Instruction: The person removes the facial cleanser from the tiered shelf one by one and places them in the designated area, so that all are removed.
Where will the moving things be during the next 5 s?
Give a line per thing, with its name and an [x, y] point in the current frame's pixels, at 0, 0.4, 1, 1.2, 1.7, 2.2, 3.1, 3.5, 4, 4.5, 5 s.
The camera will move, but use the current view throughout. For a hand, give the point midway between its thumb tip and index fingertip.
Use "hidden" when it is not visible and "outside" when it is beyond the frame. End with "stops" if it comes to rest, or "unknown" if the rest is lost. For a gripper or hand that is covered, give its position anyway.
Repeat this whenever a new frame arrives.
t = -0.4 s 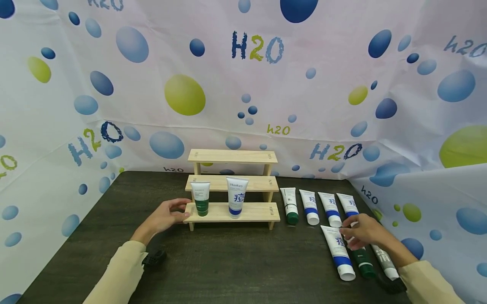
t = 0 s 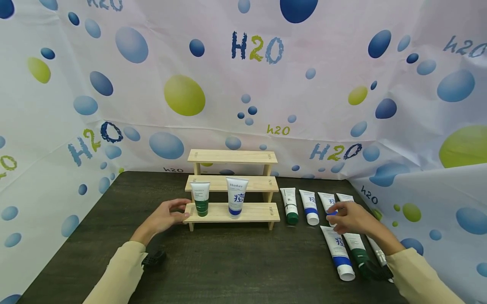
white and blue cleanser tube: [236, 197] [236, 197] [236, 197] [236, 197] [236, 197] [236, 197] [236, 198] [238, 198] [245, 198] [252, 199] [260, 199]
right hand: [328, 218] [307, 209] [283, 200] [277, 200] [259, 196] [245, 196] [238, 195] [240, 193] [248, 194] [255, 194] [263, 194]

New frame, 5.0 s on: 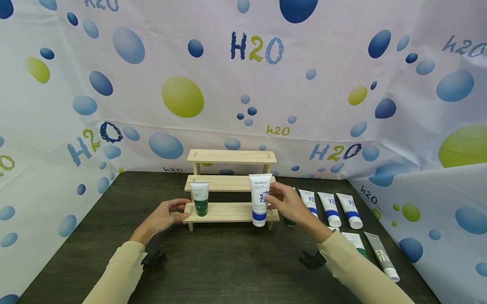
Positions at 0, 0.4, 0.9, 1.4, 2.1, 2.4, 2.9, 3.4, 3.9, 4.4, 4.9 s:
white and blue cleanser tube: [259, 199] [266, 200] [274, 202] [281, 204] [289, 207] [294, 209] [303, 215] [310, 225] [316, 237] [316, 243] [316, 249]
right hand: [263, 194] [269, 195] [277, 196] [285, 198] [293, 200] [297, 201] [307, 207] [314, 217] [319, 227] [318, 233] [318, 238]

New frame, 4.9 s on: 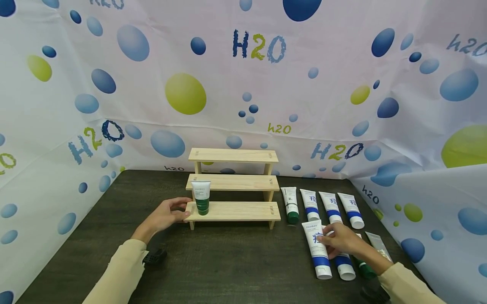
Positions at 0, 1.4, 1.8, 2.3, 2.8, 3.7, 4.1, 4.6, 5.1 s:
right hand: [319, 237] [323, 241] [318, 242] [316, 240] [317, 235] [286, 202] [266, 200] [243, 199] [222, 198]

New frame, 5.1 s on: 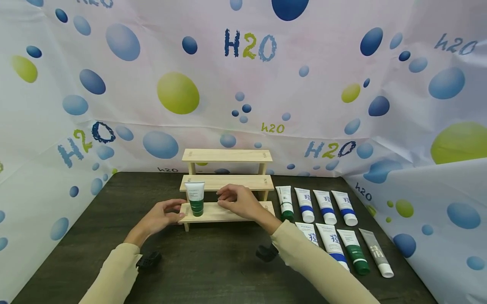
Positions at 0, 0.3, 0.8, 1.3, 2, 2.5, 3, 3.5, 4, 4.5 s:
white and green cleanser tube: [196, 198] [196, 198] [196, 199] [197, 200] [212, 201] [229, 200] [245, 201] [250, 204] [259, 205] [267, 211]
right hand: [216, 198] [206, 198] [198, 199] [198, 197] [212, 197] [230, 196] [246, 197] [251, 200] [262, 199] [270, 204]

